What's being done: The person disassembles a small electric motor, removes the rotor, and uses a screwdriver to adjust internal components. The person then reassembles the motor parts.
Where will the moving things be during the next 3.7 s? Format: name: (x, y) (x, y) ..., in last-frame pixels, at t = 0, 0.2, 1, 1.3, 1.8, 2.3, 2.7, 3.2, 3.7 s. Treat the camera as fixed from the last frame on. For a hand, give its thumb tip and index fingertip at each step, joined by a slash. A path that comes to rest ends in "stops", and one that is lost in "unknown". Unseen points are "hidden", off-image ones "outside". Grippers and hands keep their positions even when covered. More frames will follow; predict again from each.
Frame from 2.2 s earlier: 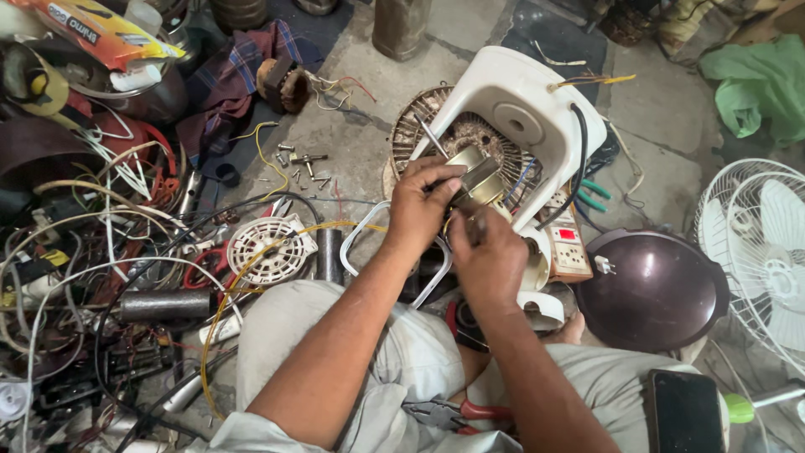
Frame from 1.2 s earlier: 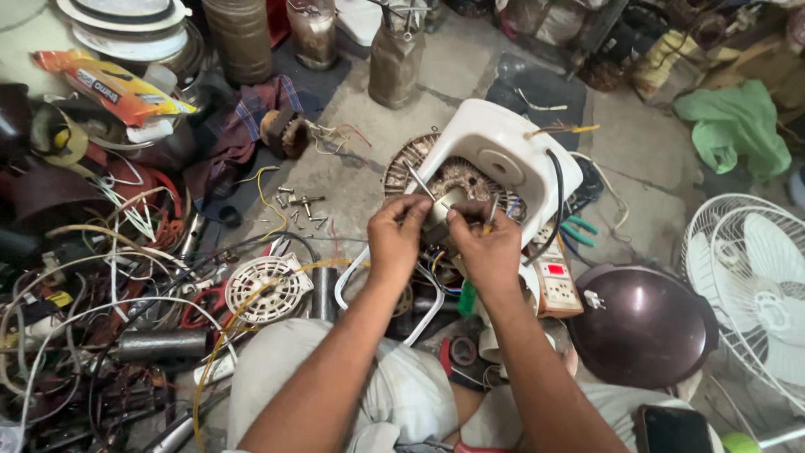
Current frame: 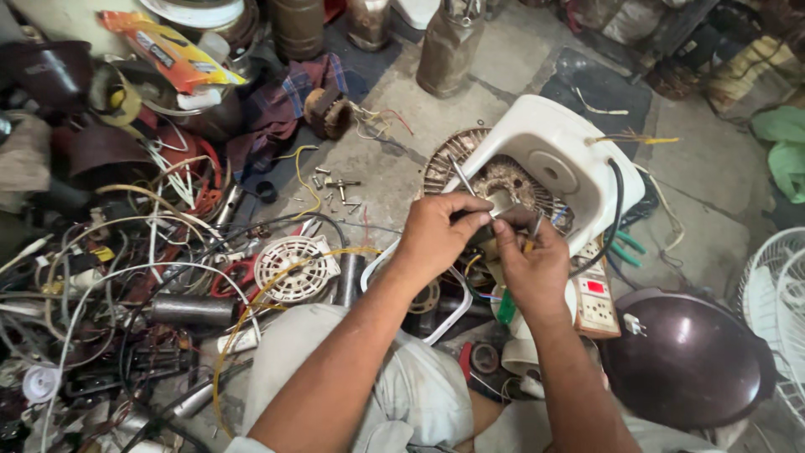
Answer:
motor stator body with cream gearbox: (501, 239) (501, 234) (505, 230) (505, 231) (501, 230) (498, 228) (529, 249) (531, 259) (529, 258)
round metal motor end cap: (491, 211) (491, 207) (494, 202) (495, 202) (493, 202) (485, 210) (515, 214) (509, 232) (505, 231)
blue rotor with steel shaft: (469, 189) (467, 188) (470, 187) (469, 186) (467, 183) (475, 186) (480, 176) (477, 196) (467, 195)
green-handled screwdriver with yellow shaft: (513, 287) (512, 284) (510, 279) (514, 284) (513, 283) (517, 288) (540, 365) hidden hidden
left hand: (484, 217)/(487, 207) (484, 215)/(486, 206) (490, 217)/(489, 216) (491, 218)/(490, 214) (491, 213)/(489, 209) (343, 184)/(329, 183) (530, 252)/(526, 191) (532, 261)/(530, 209) (529, 259)/(526, 197)
right hand: (498, 223)/(501, 223) (500, 219)/(500, 222) (505, 219)/(508, 220) (513, 213)/(500, 225) (513, 218)/(504, 232) (528, 211)/(505, 227) (562, 276)/(546, 266) outside outside

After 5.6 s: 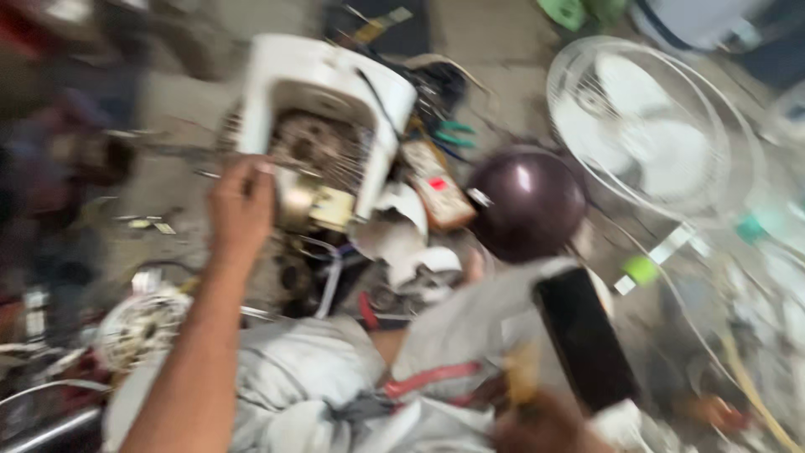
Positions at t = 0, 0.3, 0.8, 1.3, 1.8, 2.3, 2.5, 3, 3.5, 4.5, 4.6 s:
motor stator body with cream gearbox: (312, 204) (308, 204) (296, 200) (296, 200) (296, 202) (302, 202) (302, 200) (302, 201) (299, 202) stops
green-handled screwdriver with yellow shaft: (522, 384) (392, 257) (364, 214) (361, 208) (354, 205) (361, 202) (371, 202) (373, 200) (370, 199) (353, 195) (346, 197)
right hand: (526, 402)/(522, 380) (392, 268)/(398, 245) (359, 225)/(361, 211) (358, 218)/(361, 206) (359, 212)/(357, 198) (382, 192)/(374, 174) (413, 185)/(401, 182) (407, 203)/(404, 192) (401, 205)/(396, 189) (335, 202)/(344, 188) (329, 199)/(336, 187)

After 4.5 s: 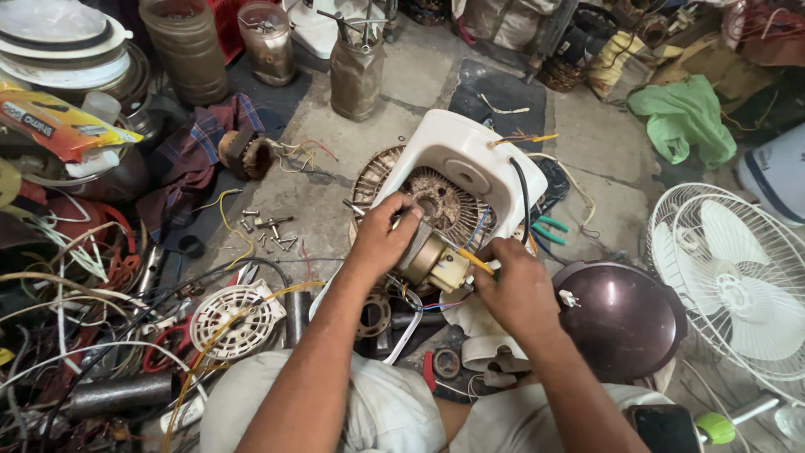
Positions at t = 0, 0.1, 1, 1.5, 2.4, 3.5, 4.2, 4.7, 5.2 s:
blue rotor with steel shaft: (355, 208) (352, 208) (353, 210) (353, 207) (352, 208) (366, 220) stops
green-handled screwdriver with yellow shaft: (491, 269) (485, 269) (502, 283) (504, 282) (468, 250) (461, 283) (448, 318) (438, 351) (477, 378)
long metal motor screw: hidden hidden hidden hidden hidden (419, 215) (418, 253) (420, 290) (282, 224)
left hand: (417, 212)/(415, 210) (417, 210)/(412, 208) (408, 219)/(415, 214) (410, 224)/(414, 215) (411, 226)/(415, 219) (409, 217)/(412, 210) (405, 268)/(407, 251) (417, 302)/(413, 293) (289, 231)/(279, 220)
right hand: (474, 271)/(482, 259) (469, 266)/(476, 256) (462, 264)/(466, 248) (465, 259)/(470, 245) (440, 242)/(446, 237) (432, 210)/(427, 201) (427, 239)/(412, 231) (436, 276)/(418, 262) (406, 377)/(402, 342)

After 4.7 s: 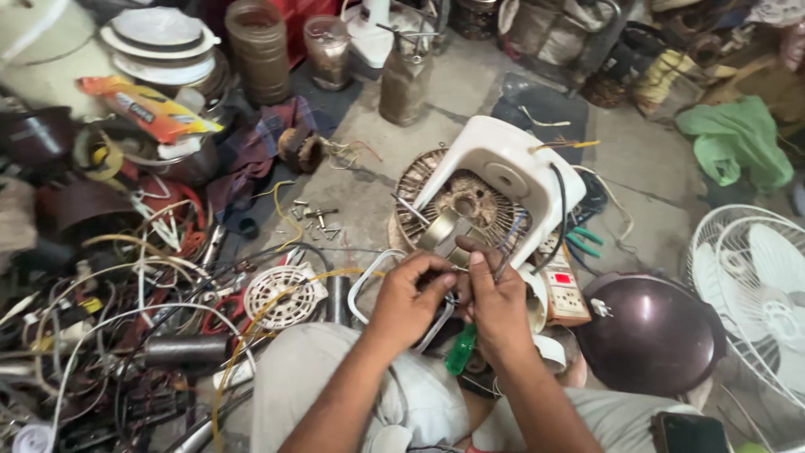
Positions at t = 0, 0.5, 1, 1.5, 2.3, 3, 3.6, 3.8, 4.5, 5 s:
motor stator body with cream gearbox: (463, 244) (463, 244) (458, 242) (474, 242) (480, 250) (499, 233) (480, 214) (475, 204) hidden hidden
round metal motor end cap: (438, 232) (438, 232) (445, 222) (451, 217) (417, 192) (366, 173) (365, 172) (364, 174) (401, 173) (424, 178)
blue rotor with steel shaft: (415, 213) (415, 213) (415, 204) (429, 196) (440, 212) (400, 185) (397, 182) (395, 185) (431, 195) (442, 197)
green-handled screwdriver with yellow shaft: (468, 333) (503, 366) (466, 373) stops
long metal motor screw: (458, 269) (336, 206) hidden hidden hidden hidden hidden hidden hidden hidden
left hand: (455, 278)/(451, 270) (340, 211)/(332, 201) (438, 207)/(426, 222) (472, 234)/(441, 200) (430, 197)/(417, 183) (366, 176)/(366, 162) (347, 177)/(358, 161) (337, 178)/(356, 166) (370, 177)/(401, 167) (401, 186)/(423, 182)
right hand: (474, 256)/(458, 243) (438, 348)/(437, 316) (439, 263)/(481, 197) (442, 259)/(488, 206) (452, 268)/(502, 221) (470, 260)/(514, 207) (470, 242)/(487, 182) (463, 235)/(489, 175) (421, 222)/(443, 170) (431, 214)/(444, 191)

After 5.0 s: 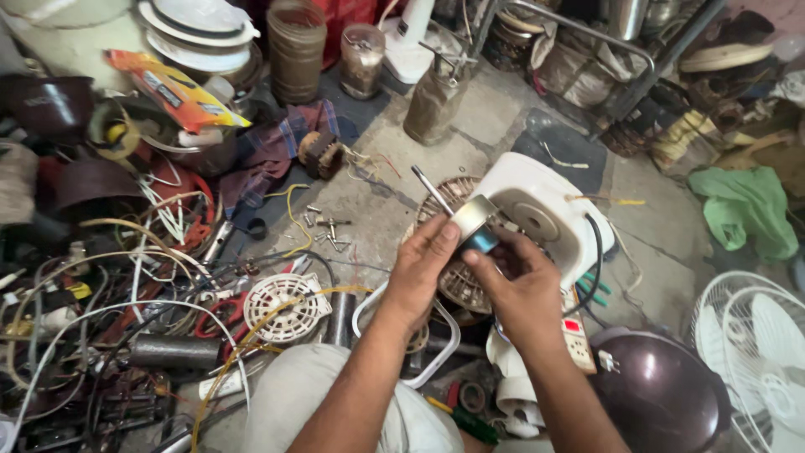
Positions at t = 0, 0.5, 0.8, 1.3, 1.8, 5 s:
round metal motor end cap: (469, 219) (463, 215) (474, 224) (477, 228) (390, 199) hidden
blue rotor with steel shaft: (481, 239) (470, 240) (481, 246) (485, 249) (527, 294) outside
left hand: (445, 225)/(466, 222) (439, 222)/(460, 214) (453, 231)/(471, 220) (457, 237)/(475, 238) (354, 194)/(395, 185) unknown
right hand: (470, 257)/(483, 234) (468, 273)/(504, 232) (470, 266)/(492, 236) (477, 267)/(496, 241) (533, 306)/(530, 284) outside

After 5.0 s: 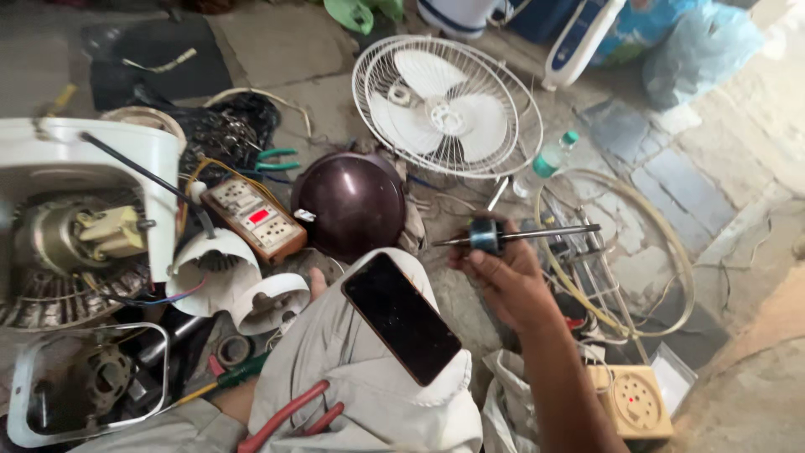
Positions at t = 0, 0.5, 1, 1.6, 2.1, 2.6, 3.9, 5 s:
round metal motor end cap: hidden (11, 332) (12, 321) outside outside outside (26, 344) (20, 345)
blue rotor with steel shaft: (485, 235) (324, 221) (202, 248) (65, 320) (57, 325) (70, 310) (22, 350) (4, 350)
right hand: (477, 256)/(477, 219) (329, 239)/(311, 209) (198, 267)/(189, 257) (52, 351)/(56, 288) (36, 370)/(48, 287) (54, 336)/(63, 287) (21, 384)/(7, 319) (24, 361)/(25, 321)

